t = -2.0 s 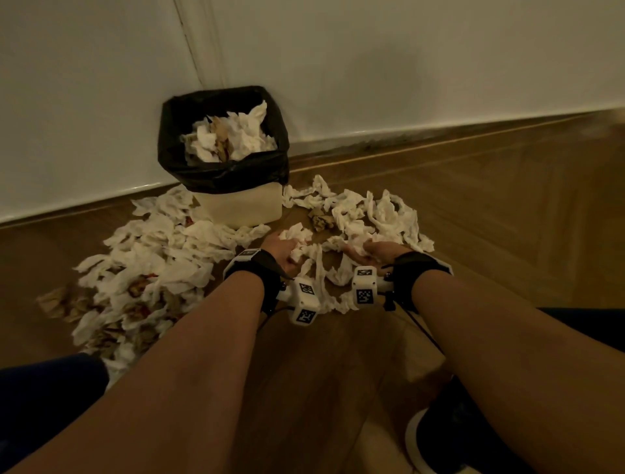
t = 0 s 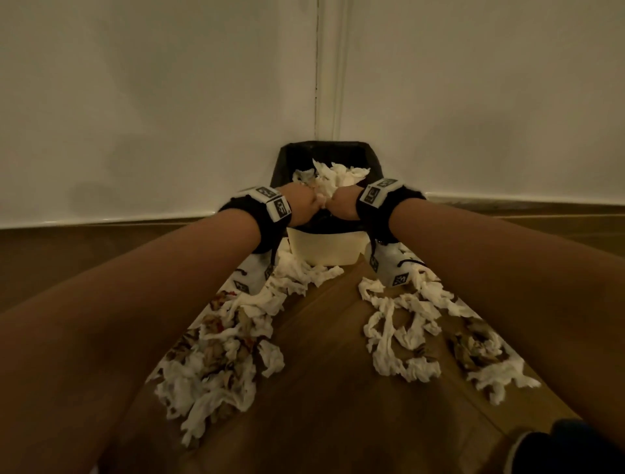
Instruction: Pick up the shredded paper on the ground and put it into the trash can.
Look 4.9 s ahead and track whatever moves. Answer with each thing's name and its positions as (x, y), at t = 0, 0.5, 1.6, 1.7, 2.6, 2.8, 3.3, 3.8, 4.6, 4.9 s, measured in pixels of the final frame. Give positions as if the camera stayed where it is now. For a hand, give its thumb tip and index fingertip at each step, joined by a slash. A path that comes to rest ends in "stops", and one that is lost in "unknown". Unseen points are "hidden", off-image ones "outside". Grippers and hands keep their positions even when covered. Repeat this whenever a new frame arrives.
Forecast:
handful of white and brown paper scraps: hidden hidden outside outside outside outside (212, 473) (203, 435) (279, 220) outside
crumpled white paper scrap: (270, 358) (270, 358) (270, 358) (283, 375) (296, 385) (299, 387) (305, 370) (312, 350) (363, 180) (416, 51)
left hand: (319, 196)/(308, 205) (269, 239)/(282, 240) (251, 384)/(247, 377) (247, 379)/(247, 377) (216, 375)/(213, 361) (228, 373)/(213, 346) (241, 409)/(250, 382) (244, 350)/(242, 312) (280, 189)/(270, 176) (301, 80)/(312, 81)
right hand: (326, 202)/(329, 201) (304, 243)/(310, 256) (281, 351)/(290, 359) (280, 350)/(288, 358) (283, 422)/(276, 403) (296, 388)/(294, 389) (314, 373)/(303, 388) (309, 332)/(297, 329) (374, 187)/(361, 158) (407, 55)/(401, 33)

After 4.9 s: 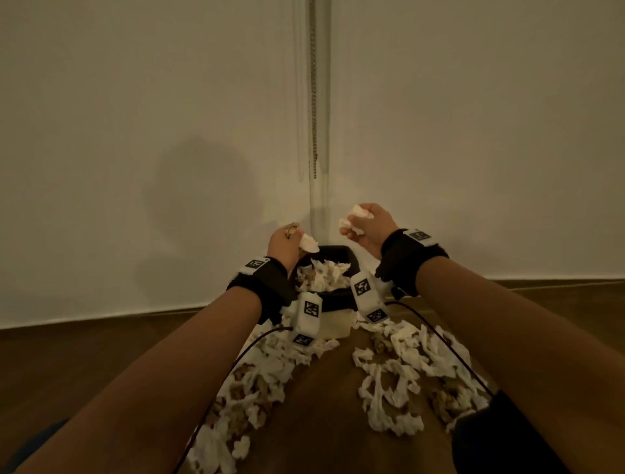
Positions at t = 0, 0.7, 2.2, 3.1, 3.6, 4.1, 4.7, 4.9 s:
crumpled white paper scrap: (354, 219) (359, 231) hidden hidden hidden hidden hidden hidden
small wad of white paper: hidden hidden hidden (190, 467) outside (169, 471) (245, 419) (264, 376)
small wad of white paper: hidden hidden (241, 447) (238, 449) (248, 452) (258, 454) (314, 414) (331, 388)
left hand: (301, 232)/(307, 230) (306, 228)/(301, 227) (212, 415)/(221, 413) (171, 446)/(179, 453) outside/(165, 467) (167, 471)/(173, 456) (242, 422)/(243, 416) (267, 397)/(259, 380)
right hand: (351, 221)/(347, 212) (353, 234)/(356, 230) (270, 381)/(262, 387) (244, 445)/(243, 438) outside/(215, 473) (261, 454)/(257, 450) (314, 397)/(310, 418) (331, 377)/(328, 394)

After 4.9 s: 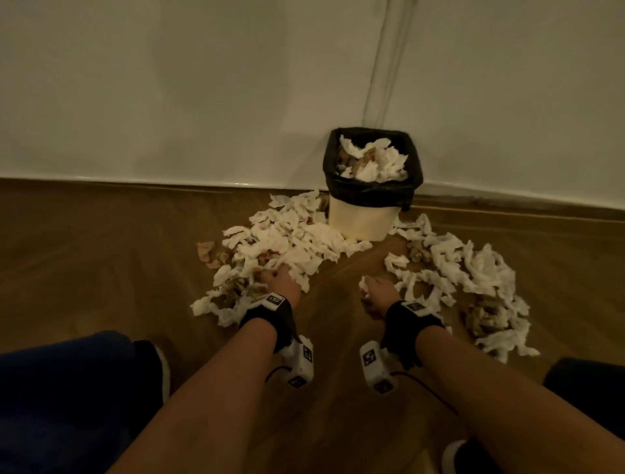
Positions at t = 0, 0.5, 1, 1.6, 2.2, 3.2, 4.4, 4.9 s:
small wad of white paper: (291, 264) (360, 157) (363, 171) hidden hidden hidden hidden hidden
small wad of white paper: (364, 286) (407, 137) hidden hidden hidden hidden hidden hidden
small white paper scrap: hidden hidden hidden (264, 331) (264, 331) (231, 331) (356, 142) hidden
small white paper scrap: hidden hidden hidden hidden (282, 302) (293, 311) (415, 144) hidden
left hand: (292, 284)/(284, 268) (356, 164)/(360, 154) (353, 177)/(357, 161) (264, 294)/(254, 281) (248, 326)/(238, 299) (226, 327)/(222, 319) (360, 150)/(356, 149) (362, 153)/(346, 146)
right hand: (364, 275)/(360, 291) (412, 133)/(400, 140) (386, 166)/(389, 150) (331, 261)/(324, 252) (288, 302)/(282, 294) (301, 315)/(288, 301) (420, 149)/(408, 144) (369, 176)/(371, 166)

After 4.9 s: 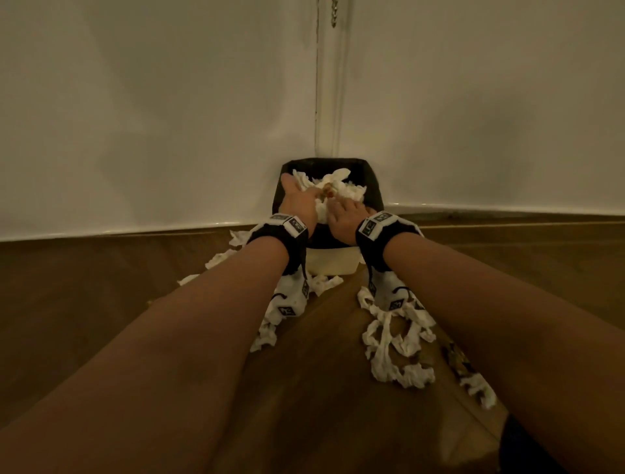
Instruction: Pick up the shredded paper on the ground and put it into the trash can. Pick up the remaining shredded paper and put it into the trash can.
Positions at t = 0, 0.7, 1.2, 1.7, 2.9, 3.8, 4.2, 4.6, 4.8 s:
handful of paper shreds: hidden hidden hidden hidden (221, 368) (200, 378) (190, 381) (193, 378) (201, 385)

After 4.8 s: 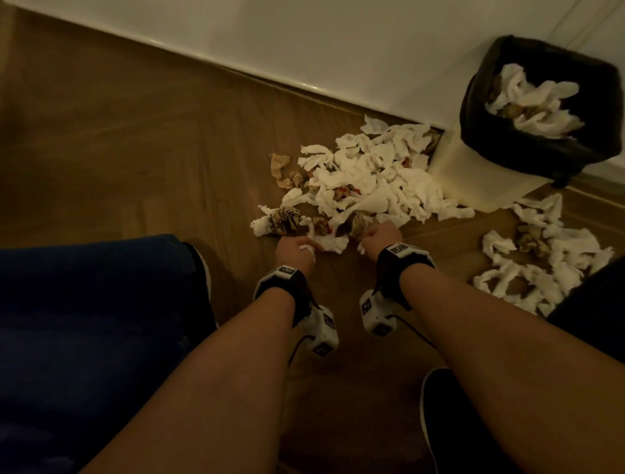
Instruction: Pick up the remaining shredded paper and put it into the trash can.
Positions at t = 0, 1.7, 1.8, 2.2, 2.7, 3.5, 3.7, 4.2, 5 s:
handful of paper shreds: (309, 251) (520, 102) (532, 84) (547, 96) hidden hidden hidden hidden hidden
handful of paper shreds: (363, 246) hidden outside (581, 102) hidden hidden hidden hidden hidden
large bunch of white paper strips: hidden hidden hidden hidden hidden (363, 213) (363, 213) (353, 219) (311, 207)
left hand: (303, 249)/(323, 249) (533, 83)/(517, 53) (539, 82)/(523, 79) (584, 47)/(514, 49) (505, 25)/(486, 39) (341, 254)/(337, 234) (340, 256)/(333, 232) (305, 232)/(305, 234) (303, 217)/(310, 209)

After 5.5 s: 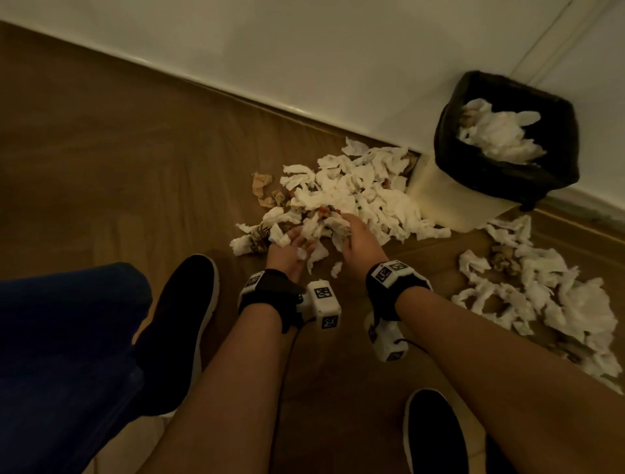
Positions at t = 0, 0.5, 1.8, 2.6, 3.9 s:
large bunch of white paper strips: (314, 231) (385, 209) (503, 140) (496, 140) (496, 140)
crumpled brown paper ball: (261, 236) hidden hidden hidden (236, 242)
left hand: (300, 243)/(304, 234) (342, 177)/(340, 185) (485, 163)/(495, 135) (279, 188)/(284, 179) (236, 247)/(232, 238)
right hand: (344, 236)/(340, 217) (432, 205)/(422, 197) (499, 177)/(492, 169) (411, 176)/(400, 149) (289, 228)/(282, 227)

